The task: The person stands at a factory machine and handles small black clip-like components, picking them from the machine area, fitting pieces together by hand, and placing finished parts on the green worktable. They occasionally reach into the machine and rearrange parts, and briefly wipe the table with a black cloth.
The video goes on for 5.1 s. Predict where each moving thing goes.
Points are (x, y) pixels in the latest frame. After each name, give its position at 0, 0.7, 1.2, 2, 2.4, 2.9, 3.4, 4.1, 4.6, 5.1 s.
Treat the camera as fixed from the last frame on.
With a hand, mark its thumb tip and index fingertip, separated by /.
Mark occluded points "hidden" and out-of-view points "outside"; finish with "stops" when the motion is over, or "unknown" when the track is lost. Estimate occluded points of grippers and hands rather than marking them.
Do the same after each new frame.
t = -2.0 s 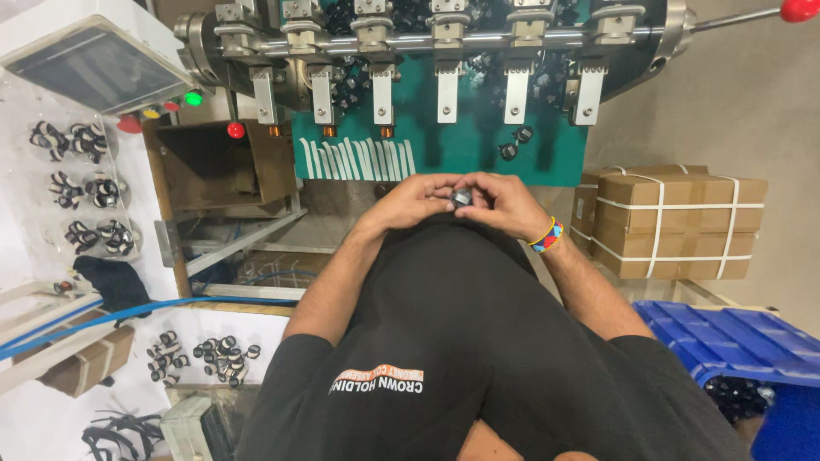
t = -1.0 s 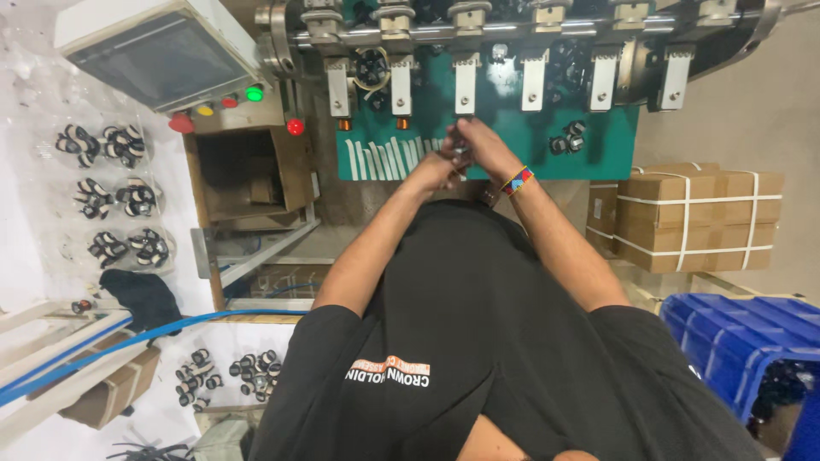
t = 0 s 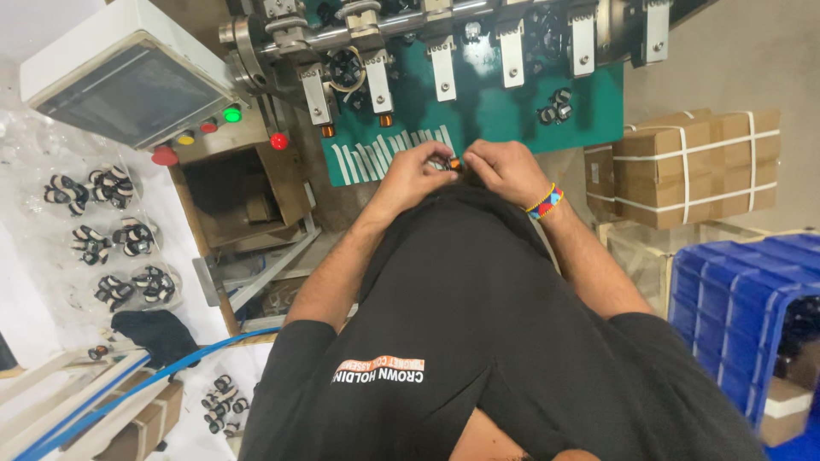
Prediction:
black bobbin with copper winding: (450, 164) (432, 175) (413, 171) (429, 177) (440, 167) (487, 161) (526, 111) stops
black bobbin with copper winding: (386, 120) (386, 120) (386, 120) (386, 120) (386, 120) (386, 120) (389, 135) (394, 155) (399, 149) (456, 127)
white tape strip: hidden hidden hidden (437, 181) (443, 160) (481, 164) hidden hidden hidden hidden
left hand: (449, 176)/(448, 157) (432, 183)/(418, 173) (422, 183)/(403, 150) (419, 181)/(430, 174) (436, 185)/(432, 133) (480, 162)/(476, 153) (383, 95)/(374, 90) (388, 163)/(385, 147) (407, 160)/(406, 133) (446, 141)/(442, 125)
right hand: (471, 158)/(474, 162) (454, 138)/(450, 121) (438, 189)/(435, 176) (451, 181)/(450, 174) (462, 154)/(458, 142) (493, 173)/(487, 155) (499, 140)/(498, 122) (414, 142)/(408, 167) (440, 170)/(435, 186) (457, 175)/(459, 188)

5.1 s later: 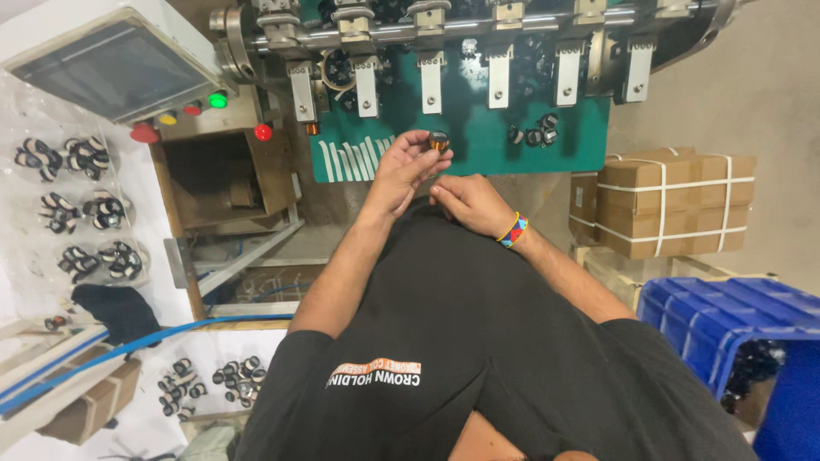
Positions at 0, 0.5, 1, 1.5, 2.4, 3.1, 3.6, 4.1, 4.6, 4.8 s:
black bobbin with copper winding: (438, 142) (397, 185) (379, 174) (403, 170) (448, 168) (505, 148) stops
black bobbin with copper winding: (313, 128) (313, 128) (313, 128) (313, 128) (313, 128) (313, 128) (313, 128) (347, 187) (400, 144) (437, 195)
white tape strip: (425, 155) (425, 155) (395, 164) (411, 178) (452, 168) hidden hidden hidden hidden hidden
left hand: (431, 153)/(429, 137) (405, 196)/(390, 177) (395, 188)/(381, 146) (404, 180)/(407, 158) (443, 186)/(431, 127) (312, 97)/(287, 80) (337, 138)/(345, 134) (351, 201)/(352, 177) (399, 155)/(401, 131) (428, 195)/(436, 178)
right hand: (436, 187)/(438, 200) (426, 143)/(424, 127) (399, 179)/(394, 166) (425, 201)/(424, 199) (456, 159)/(455, 153) (503, 150)/(511, 140) (340, 141)/(340, 131) (367, 171)/(379, 196) (428, 183)/(425, 186) (454, 161)/(455, 164)

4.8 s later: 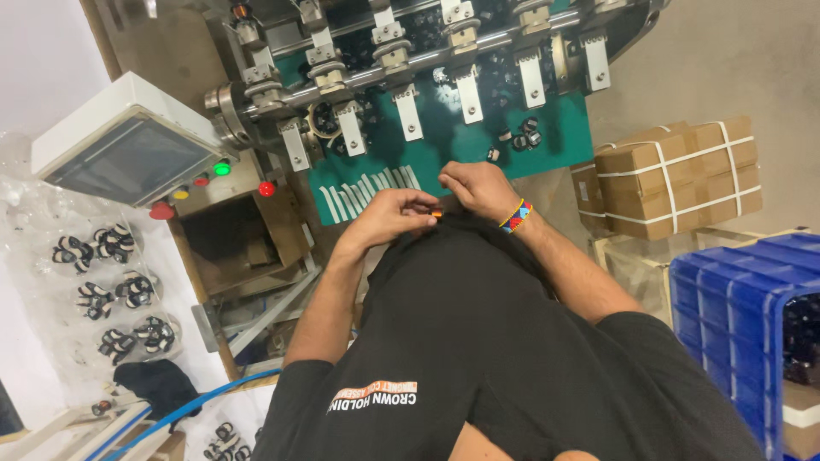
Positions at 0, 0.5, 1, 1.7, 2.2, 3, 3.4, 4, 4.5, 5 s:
black bobbin with copper winding: (434, 213) (424, 172) (379, 217) (382, 199) (392, 209) (484, 190) (520, 165) (521, 175) stops
white tape strip: (413, 177) (413, 177) (413, 177) (392, 205) (388, 216) (484, 186) hidden hidden hidden hidden
left hand: (427, 215)/(432, 198) (423, 183)/(417, 170) (389, 226)/(366, 205) (385, 211)/(378, 188) (378, 212)/(394, 205) (485, 183)/(478, 176) (423, 122)/(383, 97) (425, 100)/(388, 85) (453, 120)/(439, 97) (444, 111)/(434, 83)
right hand: (444, 178)/(446, 181) (451, 207)/(448, 208) (399, 168)/(398, 162) (403, 222)/(404, 215) (401, 207)/(400, 200) (494, 194)/(497, 186) (530, 171)/(538, 166) (558, 232)/(556, 233) (558, 246)/(555, 246) (555, 251)/(554, 250)

